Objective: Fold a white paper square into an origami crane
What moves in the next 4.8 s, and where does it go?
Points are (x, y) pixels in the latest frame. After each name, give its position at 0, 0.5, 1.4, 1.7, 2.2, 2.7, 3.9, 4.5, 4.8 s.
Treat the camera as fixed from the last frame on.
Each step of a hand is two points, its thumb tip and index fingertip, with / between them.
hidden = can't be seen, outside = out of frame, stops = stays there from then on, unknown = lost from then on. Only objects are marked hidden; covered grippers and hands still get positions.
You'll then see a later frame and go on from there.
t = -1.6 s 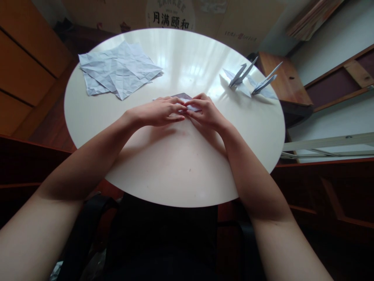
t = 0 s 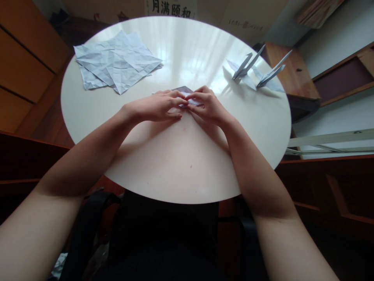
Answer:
left hand: (181, 116)/(190, 108) (181, 116)/(190, 107) (183, 118)/(190, 109) (186, 118)/(189, 109) (181, 117)/(190, 107) (180, 117)/(189, 106) (177, 107)/(185, 106) (180, 103)/(179, 96) (181, 104)/(182, 100)
right hand: (183, 108)/(182, 101) (183, 108)/(182, 101) (181, 109)/(183, 100) (183, 107)/(183, 101) (183, 108)/(182, 101) (186, 107)/(182, 101) (194, 99)/(187, 93) stops

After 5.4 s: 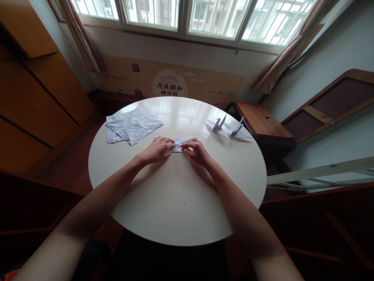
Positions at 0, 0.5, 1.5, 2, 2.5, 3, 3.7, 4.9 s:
left hand: (171, 150)/(177, 148) (173, 152)/(181, 149) (173, 152)/(180, 148) (176, 155)/(177, 152) (174, 151)/(178, 151) (177, 154)/(182, 154) (175, 153)/(177, 147) (177, 155)/(179, 151)
right hand: (185, 149)/(178, 149) (180, 150)/(177, 150) (180, 153)/(177, 150) (180, 155)/(181, 153) (181, 151)/(180, 151) (183, 150)/(180, 147) (178, 152)/(178, 156) (178, 153)/(176, 152)

